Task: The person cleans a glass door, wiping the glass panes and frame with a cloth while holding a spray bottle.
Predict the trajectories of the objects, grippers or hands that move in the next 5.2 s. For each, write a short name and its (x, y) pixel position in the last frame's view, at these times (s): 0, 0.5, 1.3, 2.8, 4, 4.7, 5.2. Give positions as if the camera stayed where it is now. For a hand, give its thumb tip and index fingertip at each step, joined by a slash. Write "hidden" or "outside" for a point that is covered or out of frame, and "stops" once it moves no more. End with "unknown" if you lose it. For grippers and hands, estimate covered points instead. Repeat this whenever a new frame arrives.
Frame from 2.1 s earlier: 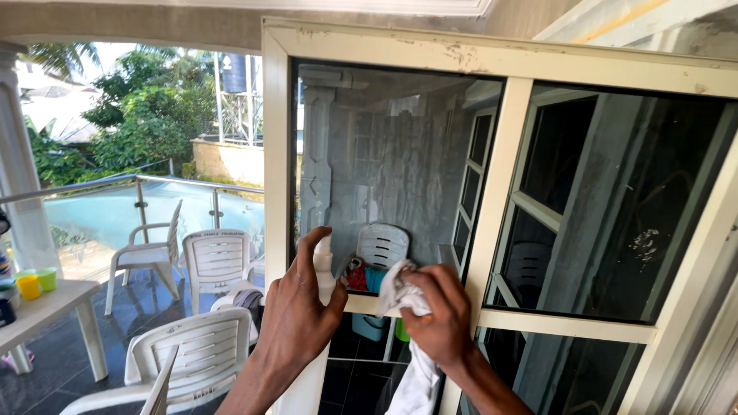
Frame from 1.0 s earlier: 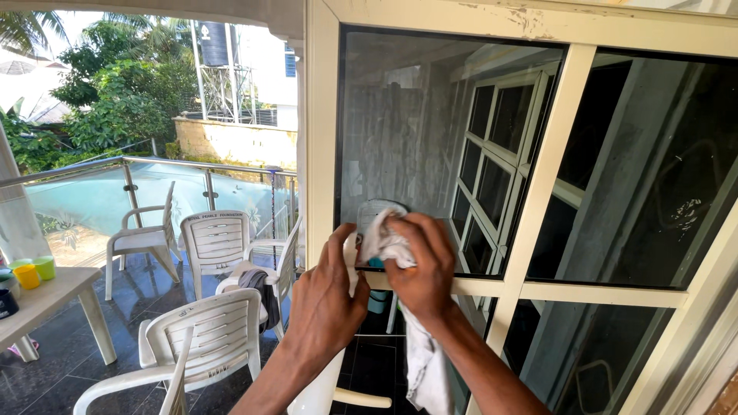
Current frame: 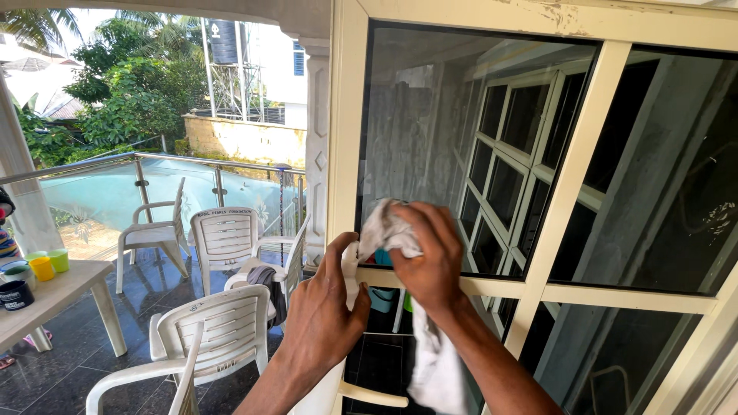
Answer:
white cleaning cloth: (421, 309) (439, 281) (397, 315) (400, 272) (400, 265) (403, 283) (432, 253)
white spray bottle: (332, 346) (326, 353) (333, 337) (316, 349) (327, 346) (339, 335) (346, 331)
cream-framed glass door: (551, 231) (563, 240) (550, 231) (547, 233) (556, 237) (554, 239) (557, 244)
left hand: (359, 290)/(345, 233) (361, 297)/(353, 239) (364, 290)/(348, 232) (342, 294)/(325, 237) (355, 291)/(335, 235) (368, 279)/(349, 222) (375, 277)/(355, 221)
right hand: (397, 238)/(403, 206) (443, 213)/(448, 181) (385, 253)/(376, 219) (386, 196)/(374, 167) (372, 179)/(369, 155) (374, 200)/(364, 174) (437, 184)/(444, 157)

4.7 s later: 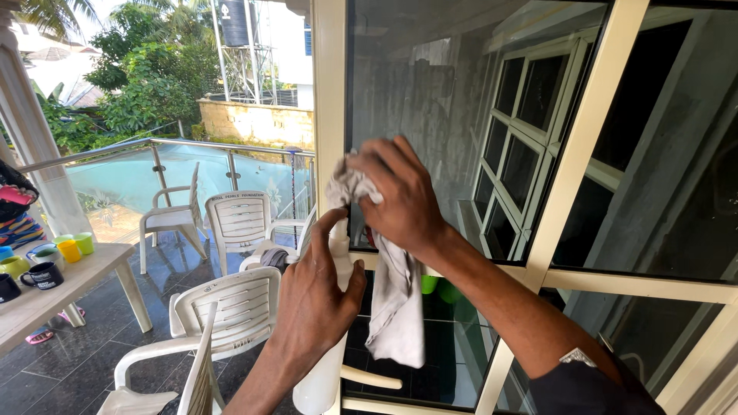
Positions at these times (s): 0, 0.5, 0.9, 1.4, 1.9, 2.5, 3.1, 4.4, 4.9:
white cleaning cloth: (392, 271) (421, 240) (421, 240) (485, 221) (487, 246) (532, 250) (496, 286) (537, 213) (531, 227)
white spray bottle: (325, 323) (333, 319) (346, 313) (364, 307) (372, 308) (376, 314) (409, 304) (397, 299) (384, 311)
cream-framed glass door: (549, 225) (551, 230) (555, 227) (559, 229) (566, 228) (565, 228) (565, 224) (572, 227) (582, 229)
left hand: (356, 267)/(335, 209) (363, 265)/(342, 208) (376, 259)/(355, 201) (395, 253)/(378, 199) (403, 257)/(387, 199) (405, 262)/(392, 204) (446, 253)/(439, 195) (431, 242)/(418, 185) (419, 252)/(403, 188)
right hand: (363, 187)/(349, 160) (428, 169)/(432, 140) (392, 144)/(395, 106) (504, 122)/(514, 94) (466, 151)/(467, 120) (544, 159)/(557, 136) (512, 207)/(510, 188) (534, 95)/(558, 59) (518, 99)/(537, 60)

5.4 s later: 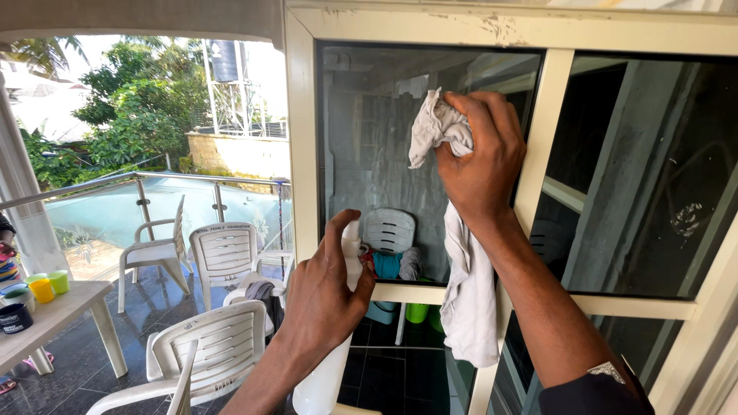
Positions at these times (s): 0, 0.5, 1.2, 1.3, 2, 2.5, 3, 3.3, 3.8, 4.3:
white cleaning cloth: (465, 242) (451, 237) (442, 238) (439, 238) (416, 236) (389, 270) (366, 319) (374, 337) (380, 340) (428, 350)
white spray bottle: (329, 329) (315, 328) (308, 327) (306, 327) (295, 328) (291, 329) (294, 337) (305, 342) (304, 348) (319, 362)
cream-framed glass door: (521, 242) (515, 235) (514, 235) (513, 235) (510, 235) (500, 232) (503, 233) (505, 235) (504, 237) (508, 246)
left hand: (366, 267)/(346, 212) (349, 272)/(329, 213) (337, 277)/(320, 212) (336, 277)/(318, 213) (325, 276)/(305, 214) (318, 274)/(297, 223) (321, 288)/(302, 235) (333, 292)/(315, 235) (338, 294)/(319, 239) (353, 309)/(342, 253)
right hand: (442, 134)/(450, 98) (422, 129)/(430, 95) (407, 130)/(409, 95) (404, 131)/(407, 95) (380, 134)/(376, 97) (345, 182)/(331, 153) (347, 258)/(328, 230) (352, 285)/(334, 260) (369, 296)/(346, 272) (426, 297)/(407, 279)

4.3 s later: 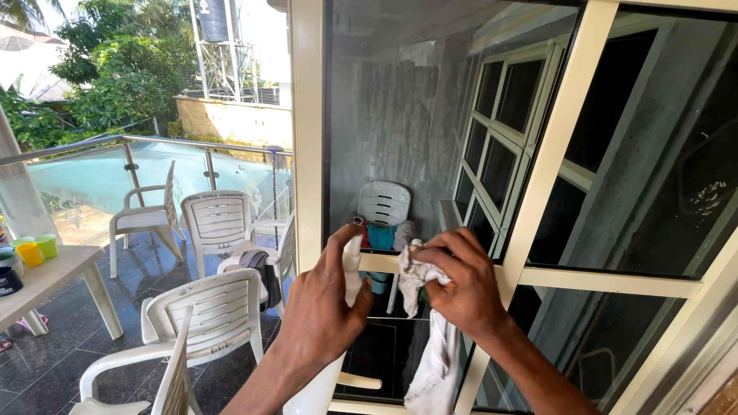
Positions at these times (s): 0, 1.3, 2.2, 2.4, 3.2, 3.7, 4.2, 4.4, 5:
white cleaning cloth: (436, 329) (504, 230) (512, 216) (488, 216) (429, 217) (416, 243) (512, 216) (511, 211) (538, 194)
white spray bottle: (326, 340) (351, 331) (343, 308) (347, 306) (333, 296) (355, 271) (357, 268) (362, 266) (370, 257)
cream-framed glass door: (525, 225) (535, 219) (542, 217) (543, 218) (543, 216) (544, 218) (556, 220) (565, 223) (563, 222)
left hand: (362, 286)/(351, 228) (378, 291)/(363, 234) (360, 292)/(345, 230) (365, 291)/(349, 230) (351, 289)/(336, 226) (373, 264)/(358, 198) (375, 265)/(361, 195) (378, 263)/(367, 194) (384, 259)/(374, 190)
right hand: (435, 276)/(417, 257) (538, 143)/(552, 115) (541, 105)/(559, 69) (488, 102)/(507, 64) (412, 118)/(424, 76) (414, 184)/(406, 146) (532, 114)/(548, 77) (516, 99)/(531, 57) (577, 56)/(601, 28)

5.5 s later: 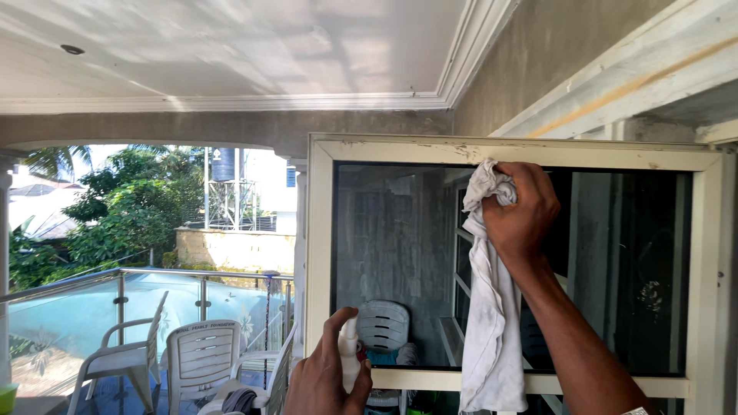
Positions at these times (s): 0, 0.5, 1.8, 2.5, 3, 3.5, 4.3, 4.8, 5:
white cleaning cloth: (490, 288) (463, 297) (373, 288) (362, 385) outside outside outside (472, 401) (460, 364)
white spray bottle: (348, 367) (323, 382) (295, 384) (289, 402) outside outside outside outside outside
cream-framed glass door: (507, 320) (498, 324) (495, 316) (486, 311) (487, 316) (490, 323) (486, 326) (495, 325) (494, 325)
left hand: (361, 367)/(348, 302) (340, 374)/(323, 310) (310, 380)/(294, 320) (306, 391)/(290, 330) (328, 402)/(311, 341) (349, 410)/(333, 353) outside/(340, 359) outside/(344, 371) outside/(337, 371)
right hand: (492, 184)/(500, 166) (441, 190)/(447, 174) (351, 205)/(336, 181) (345, 339)/(332, 318) (357, 379)/(335, 358) (438, 380)/(429, 355) (413, 359)/(419, 331) (477, 331)/(488, 321) (456, 301)/(464, 286)

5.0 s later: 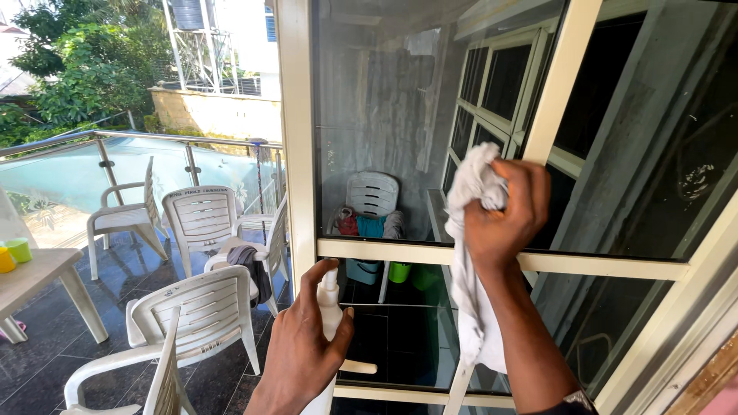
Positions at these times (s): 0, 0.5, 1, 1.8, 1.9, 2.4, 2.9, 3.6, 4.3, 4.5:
white cleaning cloth: (470, 254) (414, 260) (462, 231) (403, 256) (420, 254) (404, 252) (456, 248) (374, 263) (355, 290) (361, 299)
white spray bottle: (325, 344) (327, 343) (326, 338) (323, 322) (316, 317) (326, 296) (336, 294) (296, 318) (289, 344) (293, 354)
cream-framed glass door: (520, 213) (511, 212) (519, 213) (514, 208) (519, 203) (518, 192) (524, 200) (521, 202) (511, 210) (499, 215)
left hand: (345, 315)/(328, 258) (354, 305)/(334, 250) (351, 298)/(331, 244) (352, 279)/(329, 222) (339, 280)/(318, 225) (347, 279)/(325, 218) (355, 285)/(335, 221) (315, 306)/(292, 248) (313, 312)/(282, 262) (318, 314)/(286, 260)
right hand: (475, 184)/(491, 165) (426, 195)/(433, 166) (471, 154)/(484, 125) (398, 181)/(391, 154) (429, 176)/(434, 148) (381, 167)/(377, 140) (483, 179)/(493, 159) (367, 185)/(350, 156) (351, 233)/(326, 217) (366, 251)/(337, 235)

